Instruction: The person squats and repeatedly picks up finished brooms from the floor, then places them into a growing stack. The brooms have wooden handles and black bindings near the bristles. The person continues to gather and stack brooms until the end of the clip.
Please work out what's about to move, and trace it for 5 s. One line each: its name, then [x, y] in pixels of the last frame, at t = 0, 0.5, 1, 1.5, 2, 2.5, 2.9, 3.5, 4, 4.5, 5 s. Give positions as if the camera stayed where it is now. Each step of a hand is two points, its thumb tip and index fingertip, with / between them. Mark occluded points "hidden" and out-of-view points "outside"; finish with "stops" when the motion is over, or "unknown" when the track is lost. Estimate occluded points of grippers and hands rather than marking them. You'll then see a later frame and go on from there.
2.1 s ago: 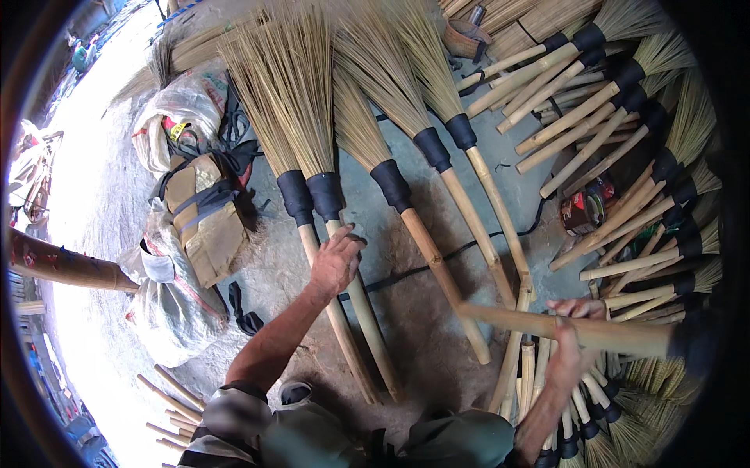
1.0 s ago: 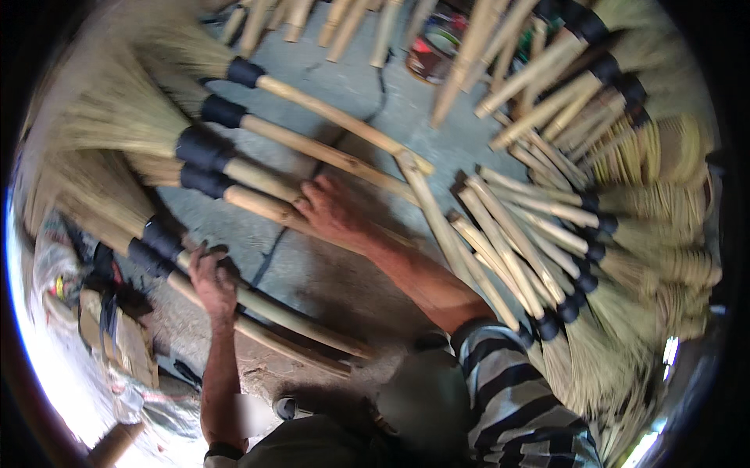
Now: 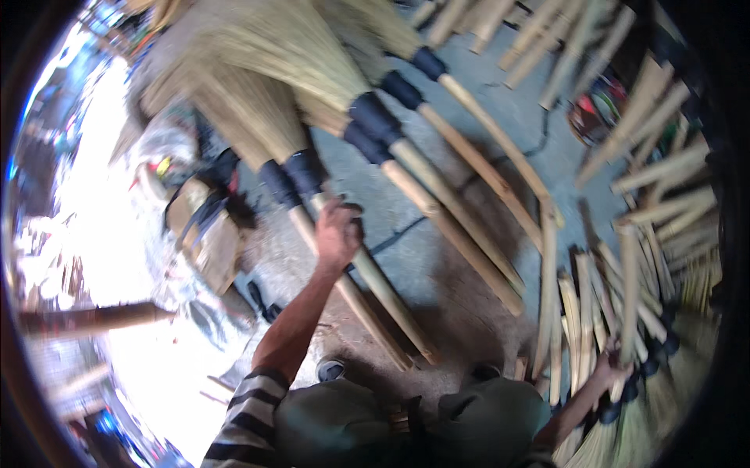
grass broom with black binding: [619, 386] [711, 319] [283, 119] [246, 194] [245, 203] stops
grass broom with black binding: [542, 345] [542, 345] [542, 345] [542, 345] [542, 345] [542, 345] [542, 344] [630, 372] [447, 83] outside [251, 177]
left hand: [351, 226]/[357, 213] [323, 246]/[320, 225] [367, 210]/[345, 157] [279, 210]/[271, 205] [266, 211]/[249, 216] [293, 262]/[259, 243] [301, 271]/[269, 246] [464, 309]/[490, 297] [365, 194]/[290, 79] [442, 278]/[419, 221] [332, 242]/[328, 242]

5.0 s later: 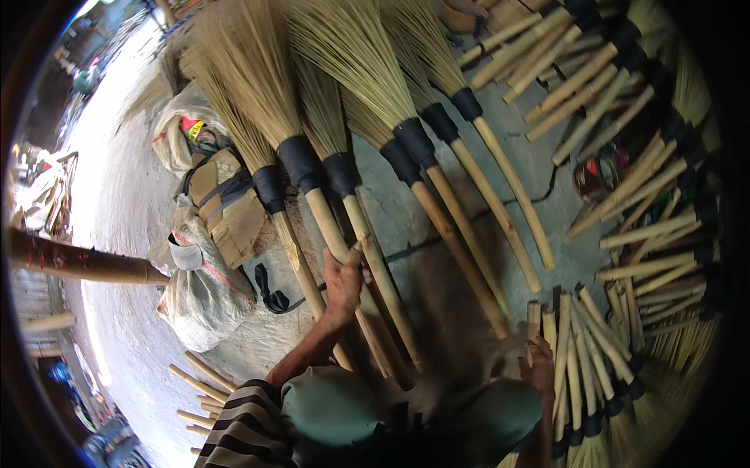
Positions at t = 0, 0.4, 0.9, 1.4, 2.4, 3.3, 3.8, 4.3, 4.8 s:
grass broom with black binding: [301, 164] [318, 178] [323, 182] stops
grass broom with black binding: hidden hidden [522, 444] [525, 456] hidden [454, 99] [461, 103] stops
left hand: [360, 242]/[353, 241] [347, 257]/[342, 253] [348, 258]/[345, 237] [370, 276]/[375, 249] [524, 326]/[532, 296] [370, 296]/[383, 278] [376, 286]/[379, 272] [377, 286]/[377, 270] [371, 290]/[383, 274]
right hand: [521, 361]/[530, 343] [479, 402]/[487, 392] [502, 432]/[518, 435] [506, 455]/[516, 449] [556, 305]/[580, 268] [511, 214]/[525, 196] [505, 223]/[523, 207] [546, 402]/[536, 392] [562, 404]/[567, 401]

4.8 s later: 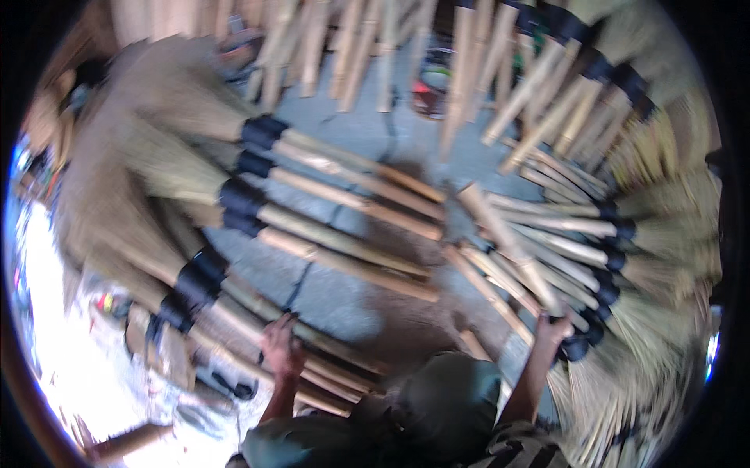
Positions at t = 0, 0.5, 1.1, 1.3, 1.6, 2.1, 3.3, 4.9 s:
grass broom with black binding: [572, 343] [699, 334] [256, 117] [257, 170] stops
grass broom with black binding: hidden hidden hidden hidden [607, 287] [607, 287] [649, 216] [211, 238]
left hand: [296, 338]/[294, 319] [304, 338]/[301, 317] [302, 339]/[301, 318] [301, 341]/[299, 320] [296, 339]/[295, 322] [293, 335]/[287, 322] [305, 327]/[302, 314] [322, 313]/[317, 283]
right hand: [560, 301]/[564, 293] [703, 237]/[700, 181] [314, 166]/[321, 136] [336, 212]/[332, 187] [343, 220]/[342, 192] [564, 273]/[560, 273] [456, 252]/[465, 236] [533, 289]/[523, 294]

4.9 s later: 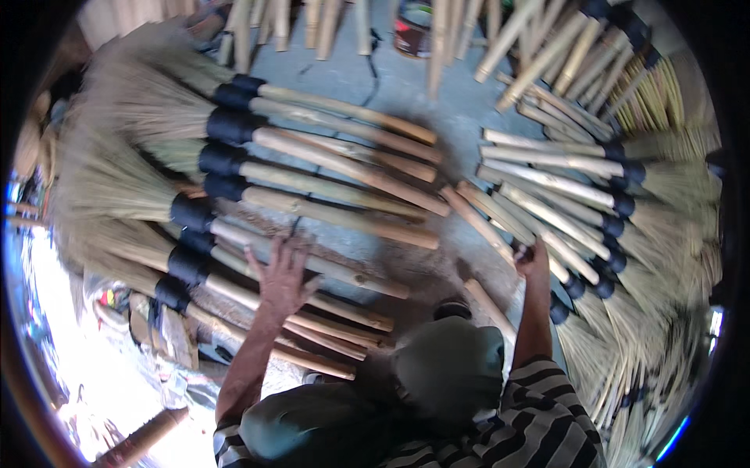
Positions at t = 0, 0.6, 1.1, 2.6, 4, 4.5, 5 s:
grass broom with black binding: [572, 284] [619, 271] hidden [198, 177] stops
grass broom with black binding: hidden hidden hidden hidden hidden [671, 74] [110, 309]
left hand: [316, 271]/[307, 239] [330, 255]/[320, 224] [269, 286]/[260, 269] [299, 239]/[296, 211] [305, 246]/[303, 208] [215, 246]/[207, 209] [133, 296]/[126, 288]
right hand: [540, 235]/[530, 240] [626, 211]/[637, 215] unknown

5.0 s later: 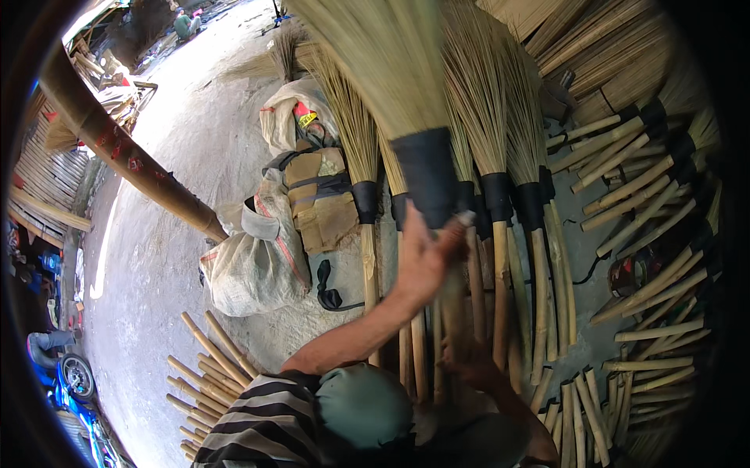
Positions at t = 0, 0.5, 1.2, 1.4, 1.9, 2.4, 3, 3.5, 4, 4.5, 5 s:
grass broom with black binding: [427, 178] [382, 200] [381, 199] stops
grass broom with black binding: hidden hidden outside outside outside [516, 419] [445, 198] [415, 204] stops
left hand: [464, 213]/[444, 189] [389, 228]/[364, 222] [353, 207]/[342, 198] [349, 209]/[341, 190] [378, 230]/[348, 205] [382, 228]/[357, 203] [392, 233]/[381, 201] [404, 249]/[421, 223] [400, 235]/[412, 217] [406, 239]/[409, 208] [399, 241]/[414, 221]
right hand: [440, 364]/[446, 345] [393, 395]/[396, 399] [484, 388]/[477, 380] outside/[518, 459] outside unknown

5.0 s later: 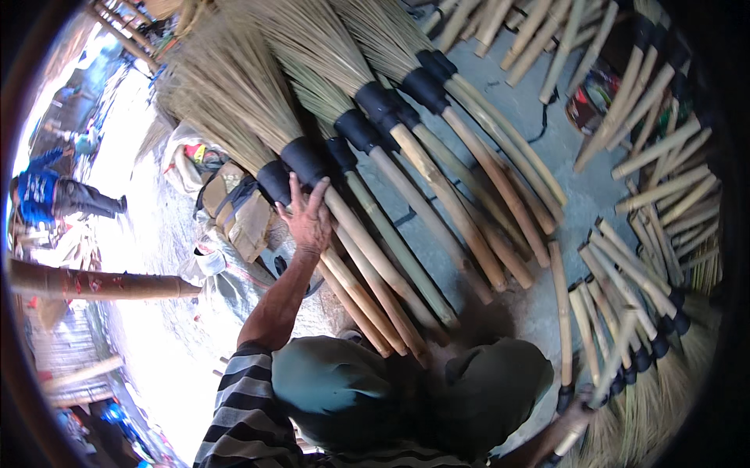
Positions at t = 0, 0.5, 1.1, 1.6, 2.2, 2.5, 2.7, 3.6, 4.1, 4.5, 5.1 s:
grass broom with black binding: [562, 450] hidden [456, 15] [326, 131] [345, 133] [340, 138] stops
grass broom with black binding: [566, 397] [566, 397] [566, 397] [566, 397] [566, 397] [566, 397] [566, 397] [611, 262] [586, 54] [416, 110] [425, 98]
left hand: [323, 204]/[324, 179] [332, 207]/[332, 177] [331, 209]/[331, 178] [330, 209]/[330, 178] [393, 223]/[398, 197] [385, 212]/[390, 196] [392, 217]/[398, 203] [404, 223]/[410, 206] stops

